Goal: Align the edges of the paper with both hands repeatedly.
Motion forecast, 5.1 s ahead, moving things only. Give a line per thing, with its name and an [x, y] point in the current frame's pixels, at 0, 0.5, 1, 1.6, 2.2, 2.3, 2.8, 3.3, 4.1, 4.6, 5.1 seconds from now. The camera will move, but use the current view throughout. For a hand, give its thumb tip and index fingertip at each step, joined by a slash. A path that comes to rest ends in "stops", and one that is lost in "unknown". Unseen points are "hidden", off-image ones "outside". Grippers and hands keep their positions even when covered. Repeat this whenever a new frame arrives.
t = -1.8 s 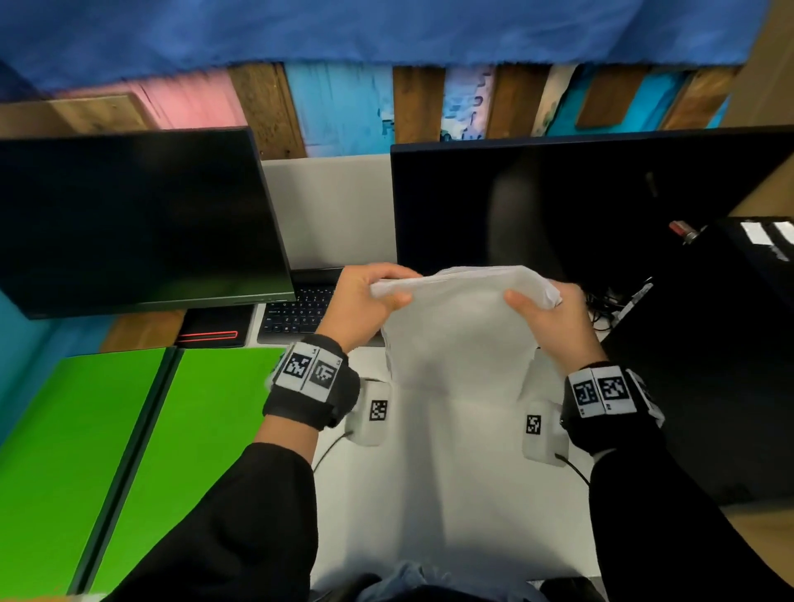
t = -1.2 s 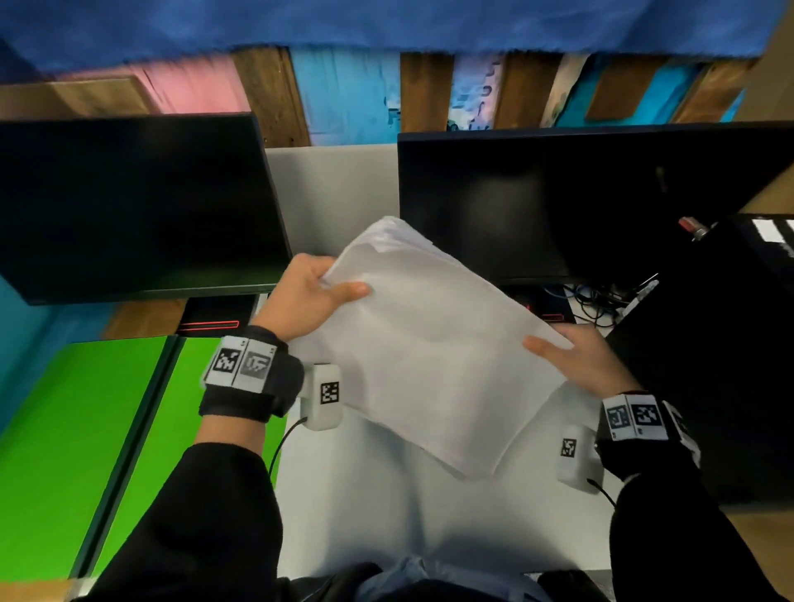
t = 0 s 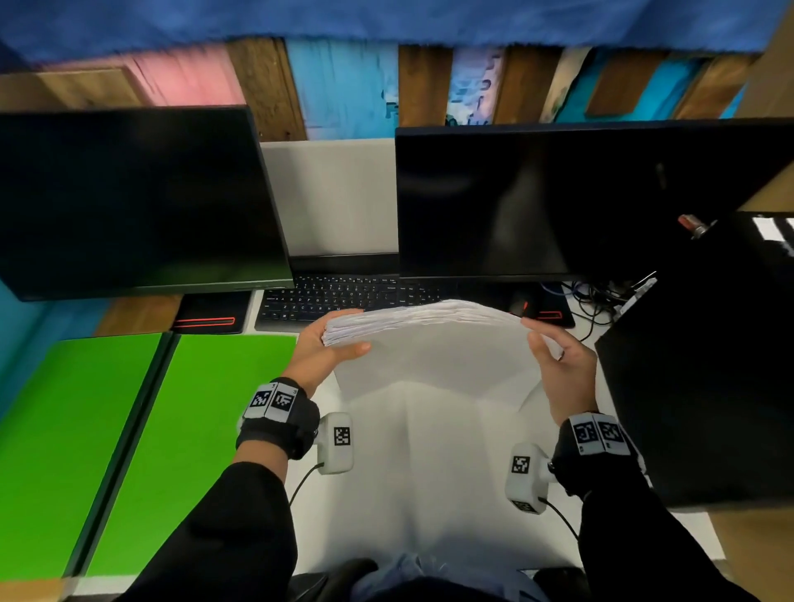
stack of white paper: [437, 346] [444, 340] [443, 352] [447, 314] [451, 333] [451, 328] [453, 338] [440, 335] [447, 383] [449, 343] [448, 350]
left hand: [367, 349]/[362, 314] [352, 316]/[358, 302] [369, 312]/[377, 307] [365, 283]/[353, 284] [409, 301]/[402, 275] [404, 299]/[401, 275] [401, 283]/[406, 290] [388, 280]/[391, 271] [350, 383]/[346, 385] [329, 332]/[326, 314] [334, 350]/[356, 322]
right hand: [531, 336]/[524, 320] [525, 324]/[529, 321] [512, 350]/[519, 334] [524, 299]/[509, 294] [503, 310]/[510, 294] [502, 312]/[513, 286] [501, 297]/[497, 284] [502, 291]/[503, 272] [518, 321]/[507, 314] [538, 332]/[545, 308] [526, 353]/[527, 337]

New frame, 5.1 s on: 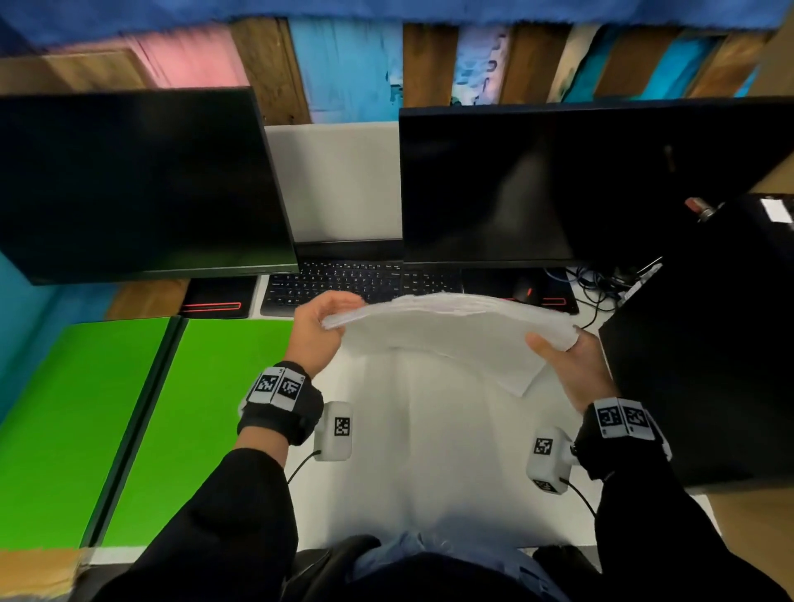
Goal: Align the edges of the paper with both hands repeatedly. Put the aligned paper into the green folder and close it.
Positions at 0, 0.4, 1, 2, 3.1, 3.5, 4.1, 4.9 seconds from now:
stack of white paper: [450, 333] [442, 333] [440, 339] [445, 329] [441, 308] [448, 312] [471, 338] [430, 393]
left hand: [338, 332]/[359, 304] [338, 331]/[357, 305] [372, 310]/[386, 309] [384, 310]/[394, 277] [366, 265]/[367, 256] [370, 267]/[380, 261] [400, 304]/[405, 287] [364, 368]/[361, 379]
right hand: [528, 335]/[530, 320] [517, 329]/[515, 312] [474, 324]/[471, 323] [509, 293]/[510, 291] [497, 273]/[487, 262] [503, 276]/[498, 267] [533, 246]/[536, 238] [460, 381]/[458, 371]

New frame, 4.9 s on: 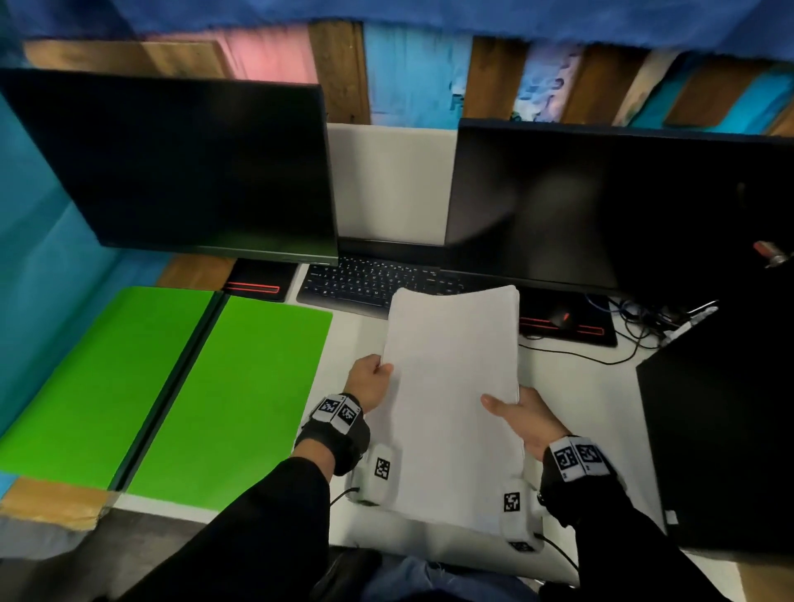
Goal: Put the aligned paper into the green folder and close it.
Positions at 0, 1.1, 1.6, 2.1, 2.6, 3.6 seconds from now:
stack of white paper: [450, 403] [255, 393] [284, 394] [287, 404] [182, 414] hidden
green folder: [174, 385] [174, 385] [203, 392] [189, 396] [178, 397] [357, 429]
left hand: [388, 368]/[384, 378] [78, 394]/[60, 380] [102, 392]/[60, 358] [67, 364]/[74, 344] [131, 379]/[163, 335] [277, 413]/[286, 399]
right hand: [482, 396]/[481, 386] [279, 386]/[297, 390] [306, 388]/[329, 389] [312, 403]/[338, 404] [165, 308]/[200, 322] [401, 420]/[414, 431]

